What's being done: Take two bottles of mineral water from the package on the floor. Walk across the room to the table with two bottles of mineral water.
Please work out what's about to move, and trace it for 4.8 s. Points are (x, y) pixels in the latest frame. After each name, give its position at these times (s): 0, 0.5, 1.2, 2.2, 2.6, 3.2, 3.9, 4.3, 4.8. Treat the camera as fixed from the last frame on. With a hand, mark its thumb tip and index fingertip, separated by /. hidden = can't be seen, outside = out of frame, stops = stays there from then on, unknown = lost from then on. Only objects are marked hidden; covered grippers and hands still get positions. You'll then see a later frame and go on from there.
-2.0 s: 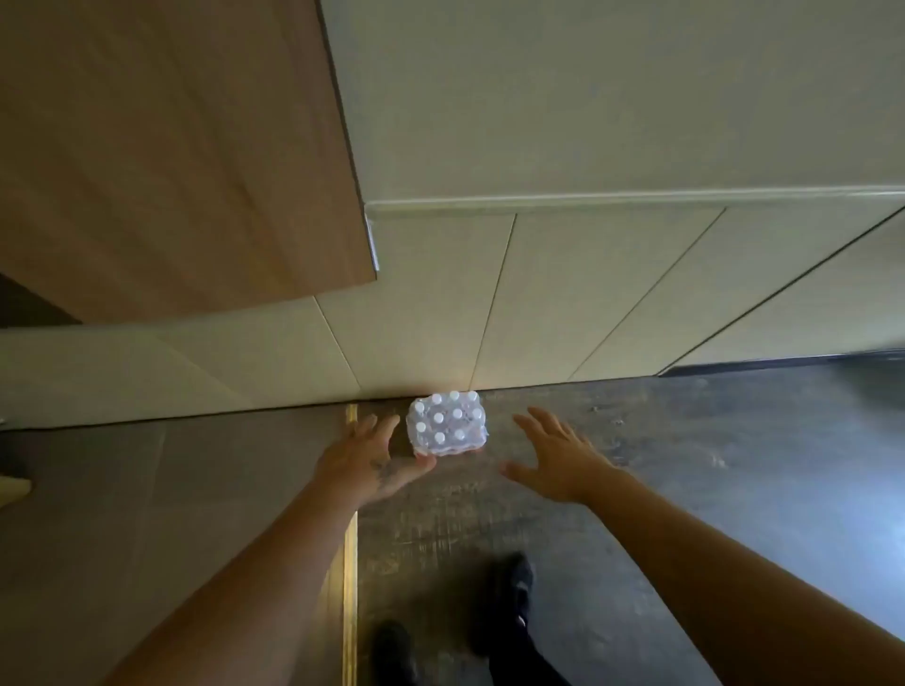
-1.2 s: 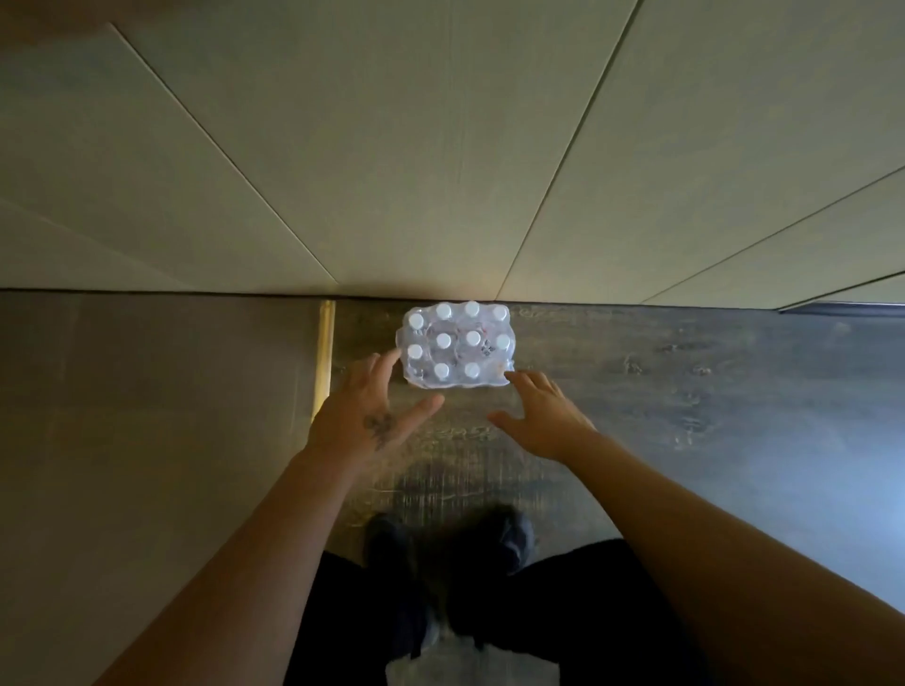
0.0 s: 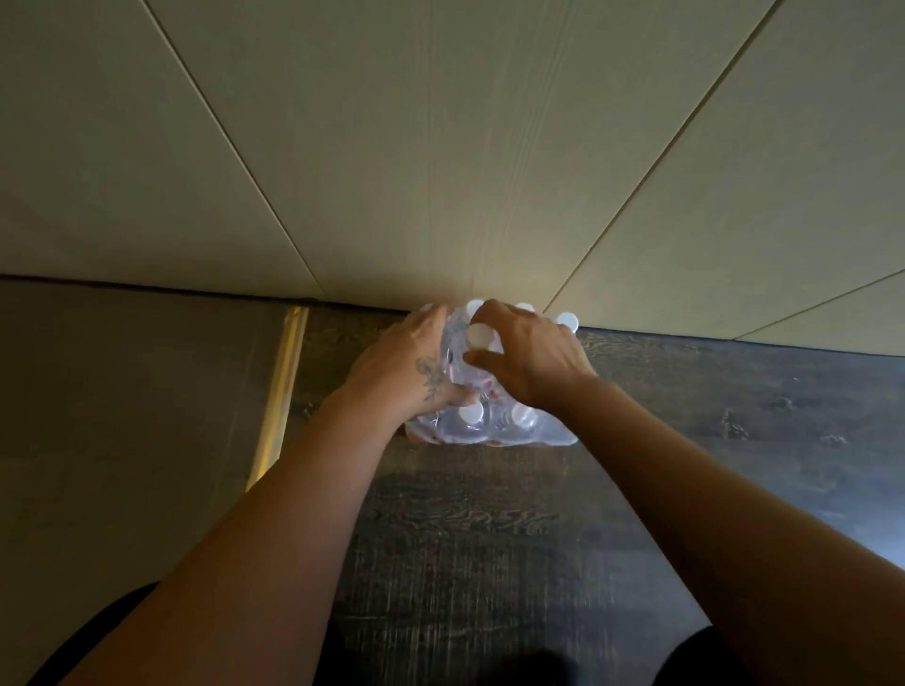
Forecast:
clear water bottle with red and white label: (474, 362) (506, 273) (470, 258) (470, 253) (467, 246) (467, 246) (504, 232) outside hidden
clear water bottle with red and white label: (531, 366) (531, 366) (517, 371) (552, 279) (536, 274) (533, 274) (592, 255) outside hidden
left hand: (486, 395)/(460, 309) (548, 353)/(512, 291) (508, 336)/(463, 273) (512, 333)/(479, 266) (510, 332)/(487, 269) (513, 332)/(480, 266) (559, 316)/(534, 252) unknown
right hand: (466, 349)/(477, 325) (523, 187)/(525, 193) (508, 380)/(514, 347) (567, 197)/(568, 189) (542, 214)/(546, 199) (490, 324)/(516, 265) (558, 323)/(544, 308) outside/(738, 185) unknown

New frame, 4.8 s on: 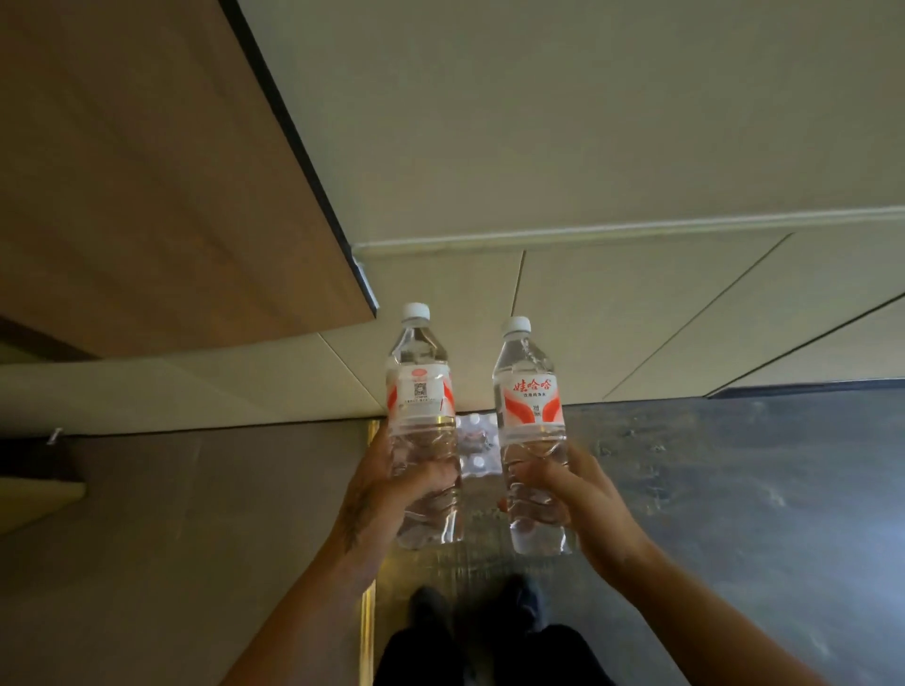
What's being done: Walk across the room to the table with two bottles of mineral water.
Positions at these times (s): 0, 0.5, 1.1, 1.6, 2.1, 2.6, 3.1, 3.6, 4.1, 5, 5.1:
clear water bottle with red and white label: (423, 429) (482, 501) outside outside outside outside outside outside hidden outside outside
clear water bottle with red and white label: (532, 438) (654, 541) outside outside outside outside hidden hidden hidden hidden hidden
left hand: (450, 481)/(445, 437) (502, 599)/(507, 507) outside outside outside outside outside outside unknown
right hand: (523, 468)/(511, 454) (630, 592)/(612, 540) outside outside outside unknown

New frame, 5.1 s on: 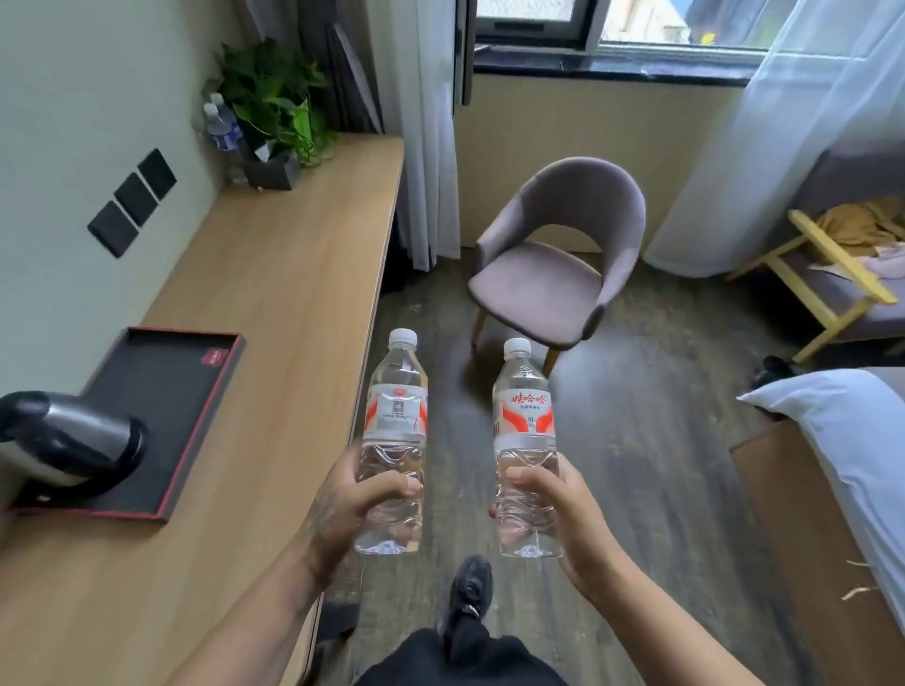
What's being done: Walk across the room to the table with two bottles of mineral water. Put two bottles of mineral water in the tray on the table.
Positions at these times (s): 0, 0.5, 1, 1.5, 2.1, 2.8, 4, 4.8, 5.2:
clear water bottle with red and white label: (394, 444) (403, 256) (349, 187) (293, 252) (244, 319) (199, 305) (93, 350) (68, 310) (72, 313)
clear water bottle with red and white label: (525, 450) (501, 254) (429, 180) (336, 210) (266, 270) (223, 259) (117, 322) (85, 289) (91, 294)
left hand: (412, 489)/(411, 437) (419, 276)/(414, 268) (366, 200)/(363, 193) (328, 242)/(309, 262) (282, 311)/(261, 316) (231, 291)/(209, 306) (130, 351)/(87, 351) (54, 320)/(43, 287) (43, 325)/(47, 295)
right hand: (507, 482)/(505, 462) (487, 264)/(490, 270) (422, 185)/(423, 202) (348, 213)/(342, 230) (280, 269)/(278, 294) (232, 256)/(237, 281) (138, 332)/(112, 325) (76, 279)/(51, 281) (66, 279)/(55, 286)

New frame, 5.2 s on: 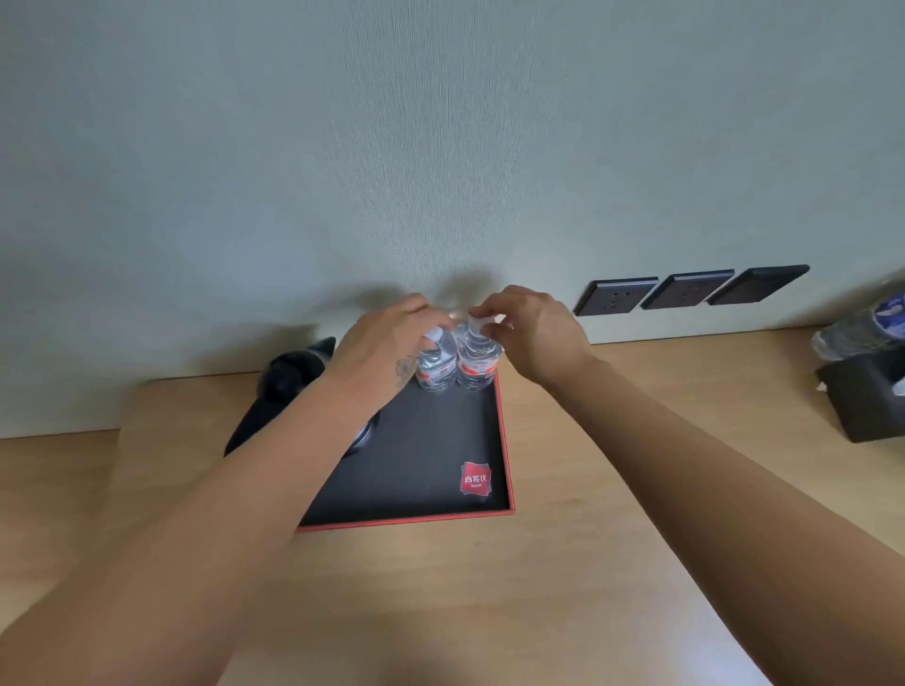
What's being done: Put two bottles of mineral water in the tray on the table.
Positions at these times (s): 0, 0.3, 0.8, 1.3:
left hand: (409, 341)/(448, 325) (442, 338)/(437, 316) (447, 338)/(434, 315) (452, 340)/(435, 316)
right hand: (486, 323)/(474, 313) (488, 328)/(479, 314) (484, 325)/(486, 313) (486, 325)/(495, 315)

